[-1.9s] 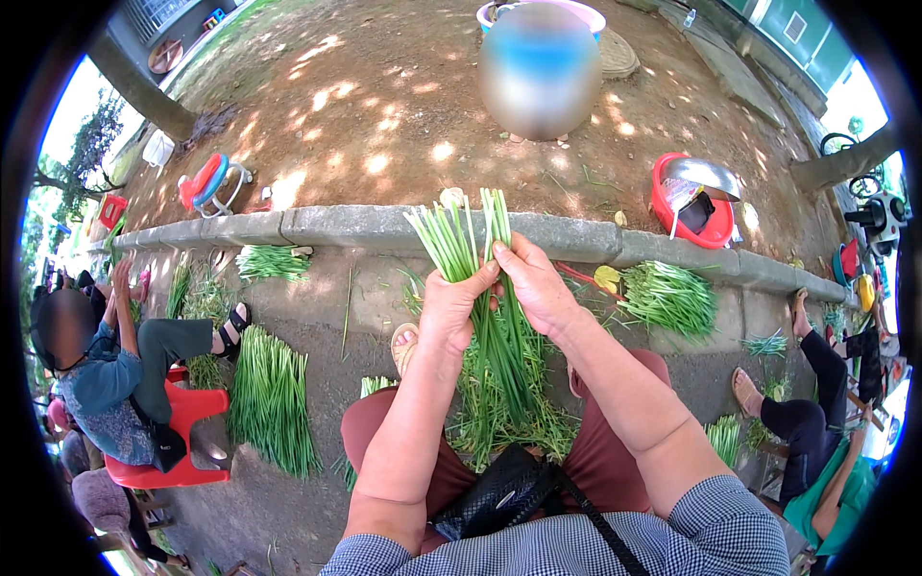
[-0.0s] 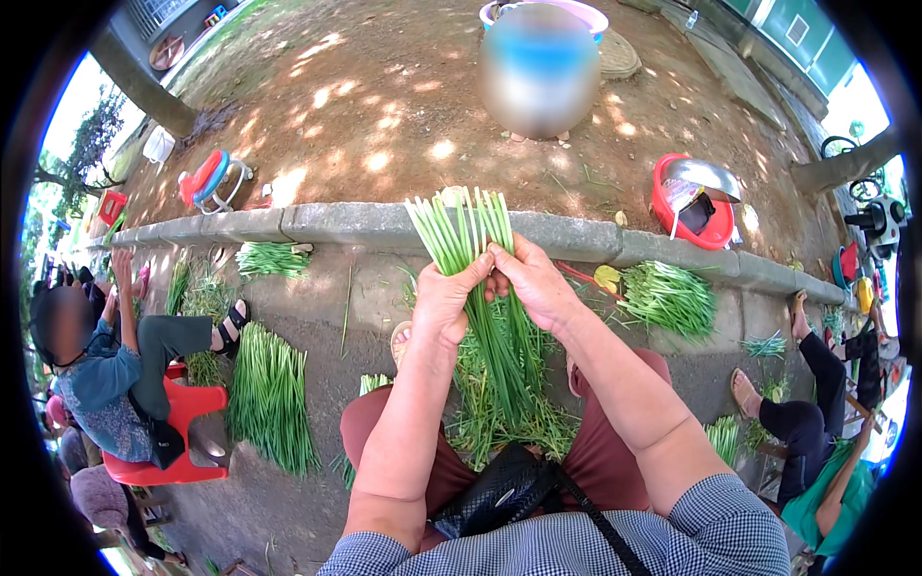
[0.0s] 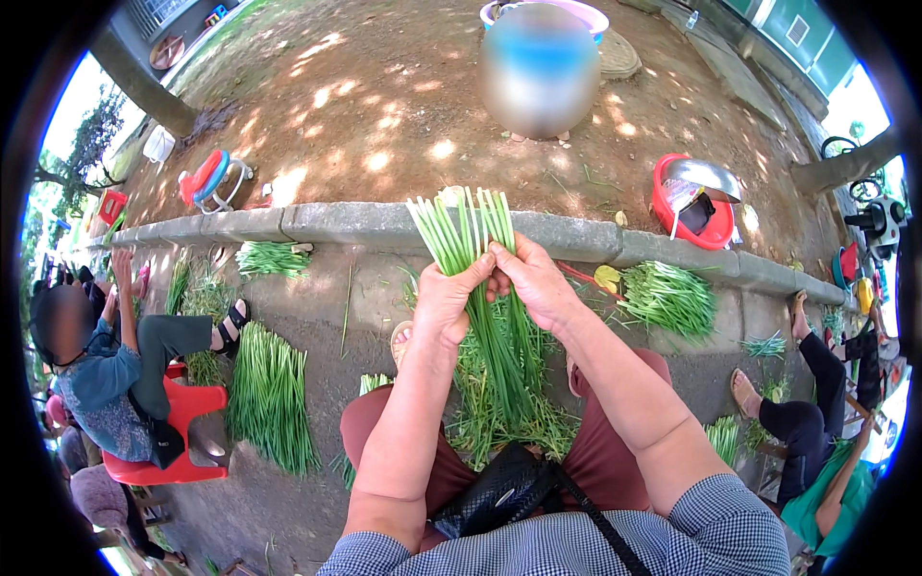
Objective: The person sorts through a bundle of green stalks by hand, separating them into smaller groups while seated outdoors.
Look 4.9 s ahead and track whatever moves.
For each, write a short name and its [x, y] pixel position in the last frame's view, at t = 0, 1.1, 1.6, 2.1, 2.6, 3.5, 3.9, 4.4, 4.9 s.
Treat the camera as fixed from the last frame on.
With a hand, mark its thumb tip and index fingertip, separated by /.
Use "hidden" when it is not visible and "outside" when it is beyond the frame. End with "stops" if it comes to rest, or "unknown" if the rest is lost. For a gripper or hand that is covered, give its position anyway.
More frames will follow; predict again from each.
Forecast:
bundle of green stalks: [467, 281] [464, 281] [467, 284] [455, 281] [472, 285] [469, 285] [470, 285] [445, 281] [467, 286]
small bunch of green stalks: [506, 259] [517, 267] [514, 270] [540, 260] [540, 264] [525, 269] [525, 269] [577, 247] [528, 269]
left hand: [490, 257]/[490, 250] [493, 258]/[484, 256] [497, 257]/[493, 259] [475, 250]/[477, 249] [502, 264]/[505, 266] [493, 258]/[493, 251] [498, 258]/[494, 255] [463, 244]/[464, 243] [491, 254]/[493, 255]
right hand: [491, 244]/[482, 251] [493, 240]/[492, 247] [493, 240]/[491, 254] [533, 210]/[527, 224] [507, 235]/[507, 237] [506, 225]/[507, 247] [502, 230]/[499, 246] [551, 204]/[557, 210] [493, 237]/[487, 245]

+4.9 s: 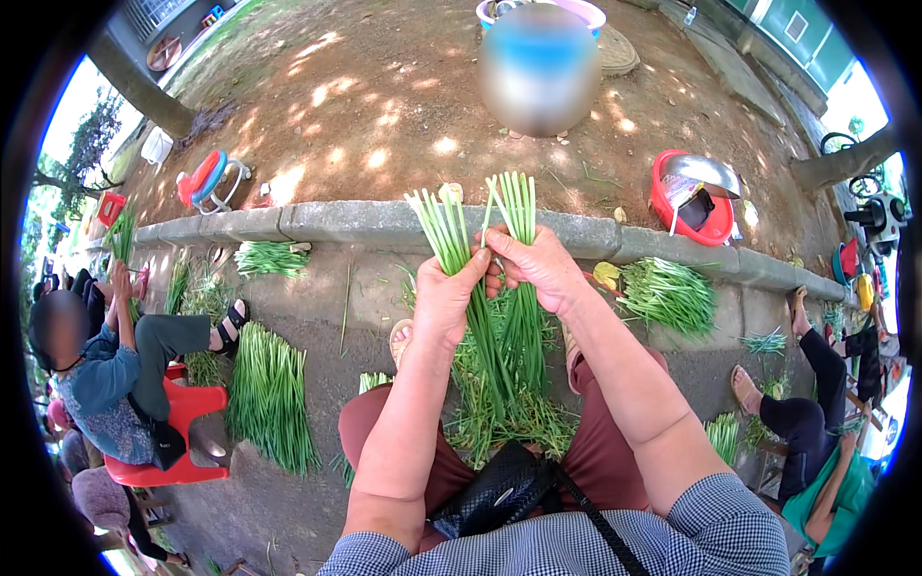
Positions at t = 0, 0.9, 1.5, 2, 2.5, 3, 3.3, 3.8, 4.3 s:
bundle of green stalks: [462, 284] [468, 284] [474, 286] [466, 285] [467, 284] [457, 283] [472, 287] [390, 261] [460, 285]
small bunch of green stalks: [524, 266] [530, 260] [534, 264] [535, 260] [527, 265] [561, 249] [533, 262] [578, 239] [531, 261]
left hand: [487, 251]/[489, 253] [495, 256]/[500, 255] [505, 267]/[508, 268] [493, 259]/[498, 260] [495, 255]/[504, 258] [484, 256]/[494, 260] [505, 269]/[513, 269] [413, 239]/[414, 240] [496, 260]/[495, 256]
right hand: [488, 234]/[482, 243] [510, 215]/[502, 231] [492, 243]/[496, 243] [507, 220]/[501, 227] [497, 227]/[493, 243] [525, 224]/[526, 218] [497, 243]/[496, 238] [547, 199]/[552, 198] [504, 225]/[497, 231]

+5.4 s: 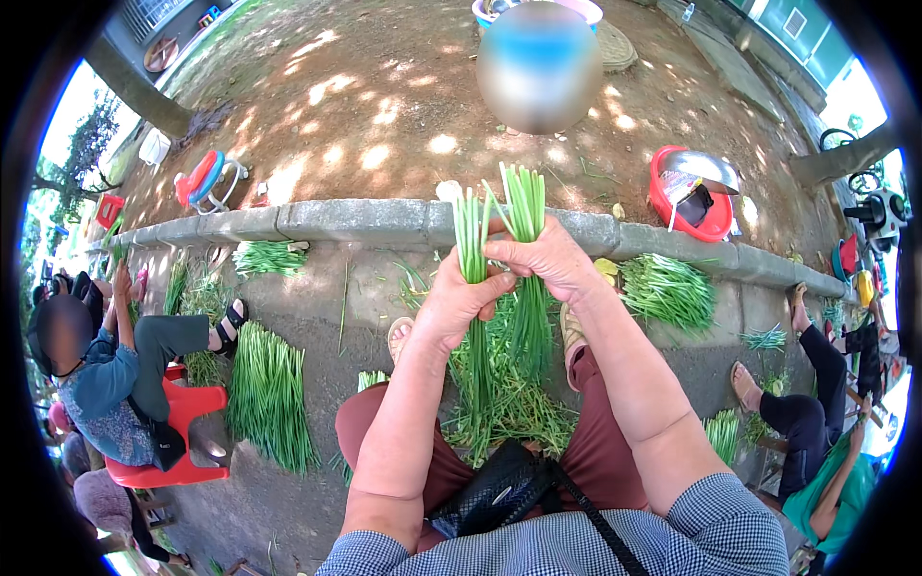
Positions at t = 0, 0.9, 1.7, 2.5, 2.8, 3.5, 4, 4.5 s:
bundle of green stalks: [474, 284] [462, 281] [435, 277] [464, 281] [447, 277] [468, 283] [452, 278] [476, 285]
small bunch of green stalks: [530, 259] [524, 259] [559, 244] [520, 262] [536, 246] [521, 261] [551, 243] [527, 260]
left hand: [513, 277]/[505, 236] [490, 249]/[493, 249] [453, 241]/[454, 244] [488, 248]/[502, 259] [467, 242]/[475, 251] [499, 260]/[510, 272] [476, 243]/[491, 256] [515, 274]/[512, 282]
right hand: [489, 245]/[486, 231] [489, 229]/[491, 235] [541, 193]/[542, 199] [486, 230]/[482, 244] [524, 196]/[519, 214] [485, 239]/[481, 244] [537, 192]/[535, 199] [485, 246]/[487, 235]

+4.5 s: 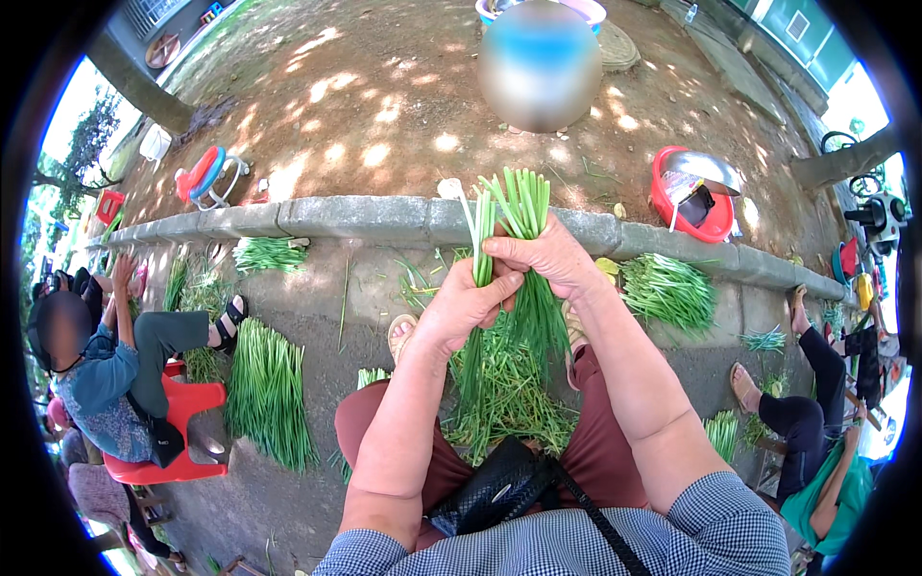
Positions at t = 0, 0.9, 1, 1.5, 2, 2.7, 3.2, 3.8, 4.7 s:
bundle of green stalks: [480, 284] [467, 280] [468, 280] [453, 277] [467, 281] [466, 281] [467, 281] [479, 283] [471, 279]
left hand: [518, 273]/[515, 282] [471, 240]/[475, 241] [473, 238]/[479, 237] [449, 233]/[456, 239] [481, 243]/[479, 244] [463, 236]/[480, 244] [464, 233]/[493, 249] [485, 242]/[506, 264] [484, 242]/[501, 268]
right hand: [489, 244]/[491, 233] [498, 216]/[499, 218] [488, 224]/[492, 225] [520, 192]/[516, 203] [490, 227]/[493, 221] [512, 204]/[510, 213] [521, 204]/[518, 208] [490, 224]/[492, 241] [488, 229]/[488, 232]

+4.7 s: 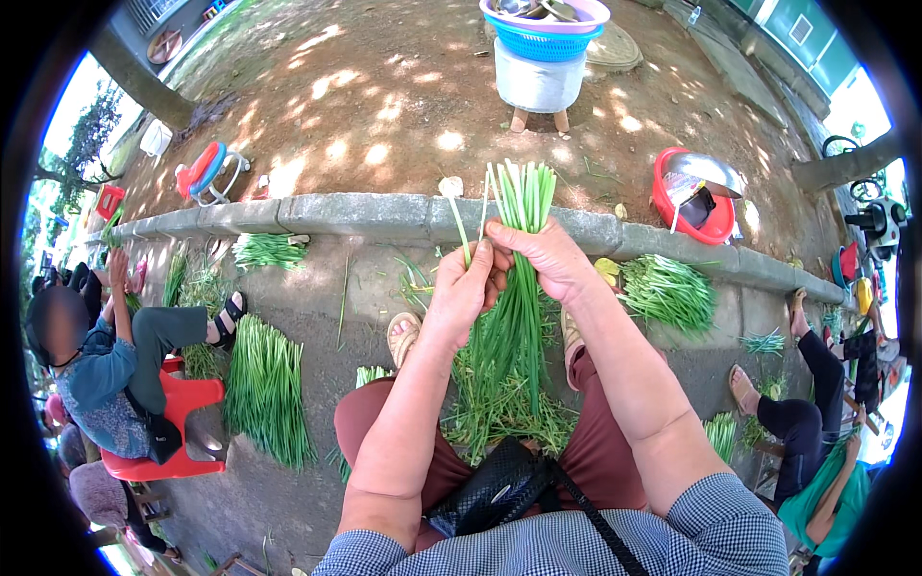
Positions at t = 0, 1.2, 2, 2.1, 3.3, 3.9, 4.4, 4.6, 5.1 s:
bundle of green stalks: [473, 276] [468, 272] [522, 261] [522, 261] [508, 276] [493, 275] [487, 275] [488, 276] [501, 279]
left hand: [486, 239]/[503, 266] [492, 263]/[465, 219] [509, 256]/[494, 225] [514, 257]/[497, 226] [527, 291]/[545, 277] [512, 274]/[534, 264] [507, 268]/[519, 257] [511, 276]/[521, 263] [522, 293]/[533, 282]
right hand: [491, 227]/[491, 229] [494, 237]/[487, 236] [501, 217]/[496, 218] [502, 217]/[496, 218] [564, 177]/[492, 199] [537, 196]/[523, 182] [511, 219]/[515, 209] [531, 196]/[537, 195] [550, 179]/[557, 175]

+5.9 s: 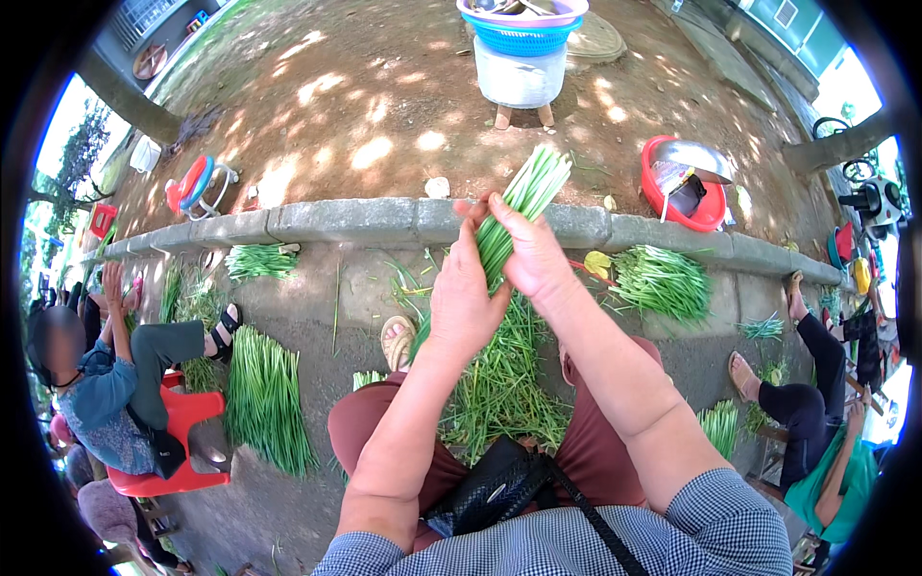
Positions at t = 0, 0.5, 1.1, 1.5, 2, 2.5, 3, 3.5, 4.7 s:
bundle of green stalks: [494, 248] [503, 271] [468, 267] [450, 267] [457, 265] [462, 268] [445, 267] [464, 267] [439, 267]
small bunch of green stalks: hidden hidden hidden [498, 223] [512, 225] [498, 231] [560, 220] [511, 225] [559, 228]
left hand: [498, 277]/[463, 222] [531, 299]/[530, 284] [495, 266]/[497, 262] [469, 244]/[475, 250] [478, 252]/[481, 258] [490, 256]/[492, 262] [466, 246]/[474, 255] [486, 260]/[496, 269] [464, 247]/[471, 258]
right hand: [495, 196]/[487, 198] [494, 229]/[471, 224] [492, 206]/[484, 200] [519, 185]/[505, 189] [513, 185]/[495, 190] [498, 194]/[482, 201] [561, 163]/[548, 179] [508, 186]/[490, 193] [546, 165]/[539, 178]

